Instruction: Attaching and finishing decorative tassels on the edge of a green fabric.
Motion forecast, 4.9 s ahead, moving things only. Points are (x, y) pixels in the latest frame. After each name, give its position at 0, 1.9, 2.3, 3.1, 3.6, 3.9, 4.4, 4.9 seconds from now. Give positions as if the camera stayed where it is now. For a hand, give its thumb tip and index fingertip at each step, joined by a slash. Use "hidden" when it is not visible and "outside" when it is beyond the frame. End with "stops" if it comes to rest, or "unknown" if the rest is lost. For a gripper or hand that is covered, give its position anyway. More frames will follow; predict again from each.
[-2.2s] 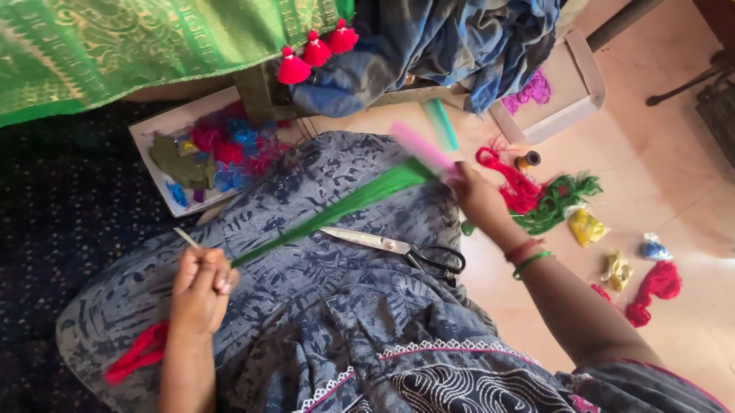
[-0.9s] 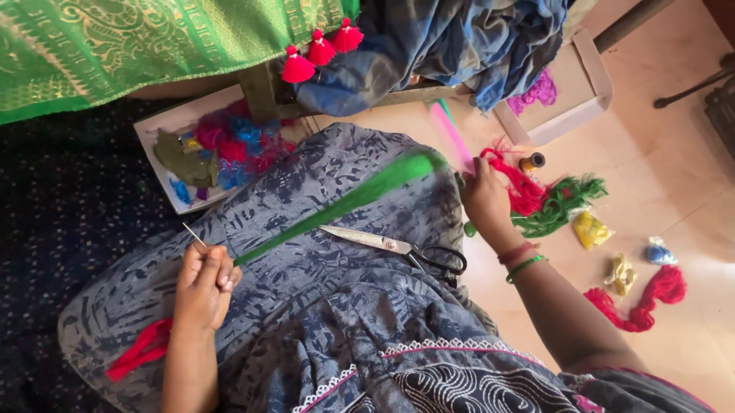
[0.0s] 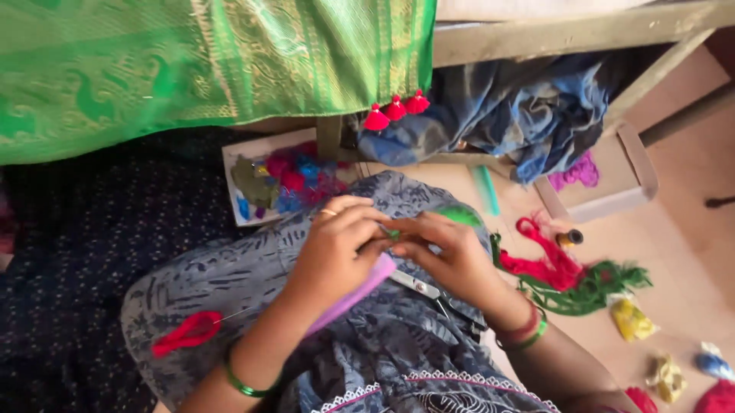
green thread bundle: (442, 220) (634, 231) (457, 216) (413, 195) (408, 180) (405, 184) (400, 190) (397, 192)
green fabric with gold pattern: (218, 63) (218, 63) (182, 44) (176, 53) (180, 56) stops
left hand: (384, 241)/(376, 235) (365, 177)/(365, 174) (401, 107)/(413, 99) (351, 147)/(352, 138) (361, 155)/(362, 146) stops
right hand: (397, 253)/(388, 227) (728, 184)/(702, 177) (449, 189)/(440, 181) (389, 155)/(379, 158) (403, 153)/(391, 158) (397, 154)/(385, 149) (397, 152)/(387, 153) (388, 151)/(376, 151)

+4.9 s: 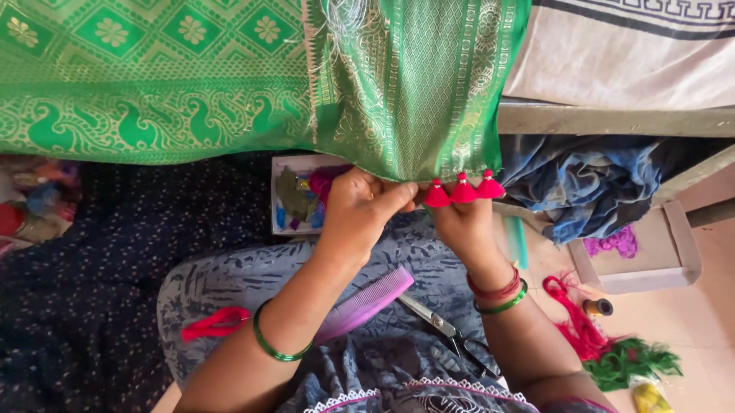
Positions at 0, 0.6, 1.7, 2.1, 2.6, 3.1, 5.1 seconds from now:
green thread bundle: (431, 225) (428, 227) (442, 228) (428, 234) (422, 230) (412, 224) (567, 81)
green fabric with gold pattern: (270, 80) (268, 73) (265, 73) (266, 85) (268, 83) (265, 75) (250, 63)
left hand: (411, 186)/(411, 175) (418, 157)/(424, 154) (414, 181)/(424, 183) (408, 171)/(417, 184) (410, 177)/(429, 194) (403, 176)/(416, 193) (384, 152)/(399, 152)
right hand: (430, 187)/(420, 185) (427, 202)/(418, 197) (489, 181)/(497, 170) (426, 178)/(437, 171) (460, 157)/(468, 158) (436, 172)/(439, 170) outside

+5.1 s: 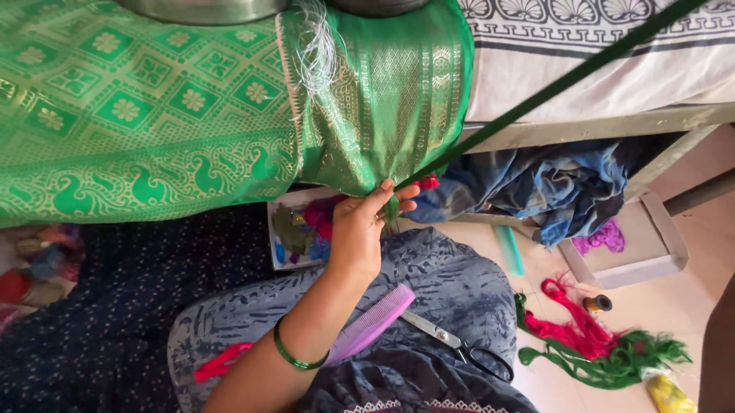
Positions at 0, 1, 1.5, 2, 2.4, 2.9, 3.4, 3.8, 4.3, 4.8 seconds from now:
pink comb: (367, 326) (367, 326) (367, 326) (367, 326) (367, 326) (367, 326) (337, 336) (415, 263) (431, 234) (434, 243)
green thread bundle: (540, 99) (522, 255) (407, 259) (371, 236) (375, 248) (382, 243) (378, 242) (375, 231) (391, 242) (377, 223)
metal needle: hidden hidden (491, 269) (430, 293) hidden hidden hidden hidden hidden hidden
green fabric with gold pattern: (253, 115) (198, 116) (239, 116) (231, 122) (230, 129) (247, 174) (244, 154) (239, 145) (239, 136) (242, 132)
left hand: (385, 180)/(398, 178) (386, 203)/(395, 196) (376, 204)/(378, 193) (368, 211)/(377, 208) (365, 231)/(376, 227) (372, 188)/(370, 174) (363, 220)/(361, 195) (359, 193)/(352, 170) (374, 183)/(381, 175) (377, 185)/(384, 189)

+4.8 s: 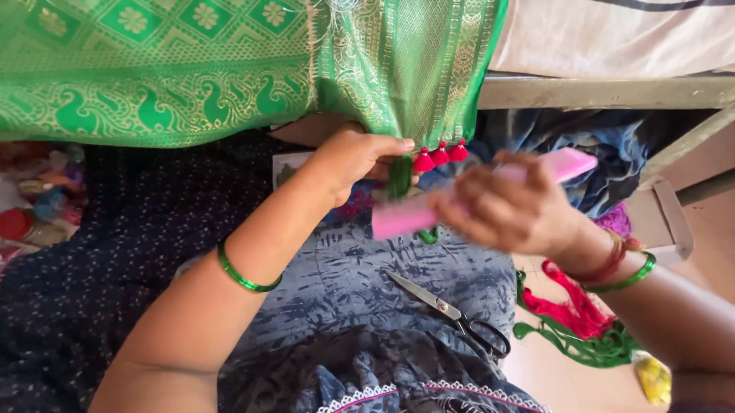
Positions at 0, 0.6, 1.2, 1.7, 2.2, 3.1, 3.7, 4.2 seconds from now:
pink comb: (485, 193) (479, 186) (485, 156) (476, 185) (473, 171) (378, 285) stops
green thread bundle: (402, 187) (414, 215) (415, 207) (400, 185) (409, 210) (407, 211) (417, 179) (413, 192)
left hand: (407, 143)/(413, 150) (413, 146)/(418, 150) (412, 145)/(415, 154) (411, 142)/(416, 142) (411, 145)/(414, 144) (403, 182)/(417, 191) (409, 165)/(417, 161) (411, 197)/(400, 193)
right hand: (452, 193)/(435, 187) (460, 194)/(439, 184) (453, 178)/(447, 162) (445, 191)/(430, 184) (454, 179)/(433, 162) (439, 153)/(415, 157) (416, 186)/(407, 195) (419, 154)/(413, 140)

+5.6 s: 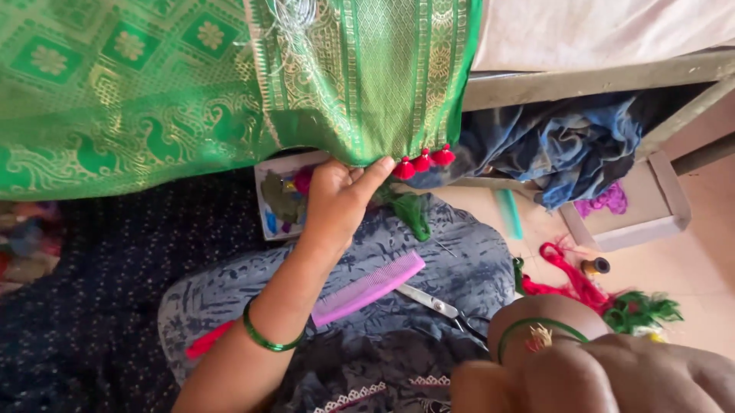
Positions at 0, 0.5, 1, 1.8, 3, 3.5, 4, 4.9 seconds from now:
pink comb: (369, 289) (369, 289) (369, 289) (396, 272) (374, 308) stops
green thread bundle: (409, 209) (398, 201) (398, 215) (394, 211) (406, 211) (404, 216) (406, 202) (409, 221)
green fabric with gold pattern: (230, 86) (230, 80) (238, 91) (243, 92) (242, 86) (244, 89) (244, 98) (238, 90)
left hand: (387, 161)/(388, 145) (391, 178)/(395, 178) (388, 173)/(385, 160) (396, 168)/(406, 168) (398, 188)/(410, 191) (321, 169)/(319, 153) (411, 181)/(410, 196) (412, 190)/(418, 200)

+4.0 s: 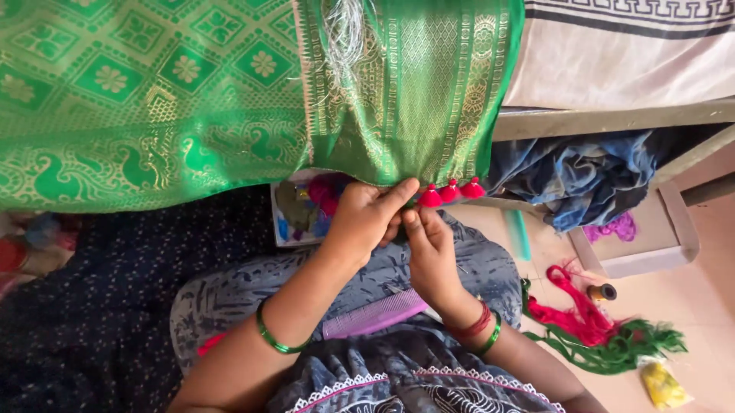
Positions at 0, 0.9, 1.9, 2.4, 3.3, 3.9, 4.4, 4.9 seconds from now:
green thread bundle: (410, 206) (412, 226) (415, 221) (416, 219) (413, 219) (411, 217) (414, 221) (400, 227)
green fabric with gold pattern: (258, 101) (253, 93) (252, 87) (264, 97) (261, 104) (259, 108) (267, 109) (252, 101)
thin silver thread strand: hidden hidden (399, 83) (433, 206) (404, 198) (418, 200) (439, 206) (378, 174)
left hand: (415, 185)/(414, 201) (416, 194)/(421, 205) (415, 183)/(417, 181) (394, 175)/(401, 175) (401, 177)/(411, 181) (401, 170)/(411, 177) (399, 172)/(410, 178) (402, 187)/(406, 180)
right hand: (409, 213)/(396, 226) (425, 217)/(413, 225) (455, 126)/(443, 129) (509, 233)/(495, 235) (431, 238)/(425, 198) (472, 236)/(469, 202) (481, 221)/(480, 204) (392, 173)/(376, 167)

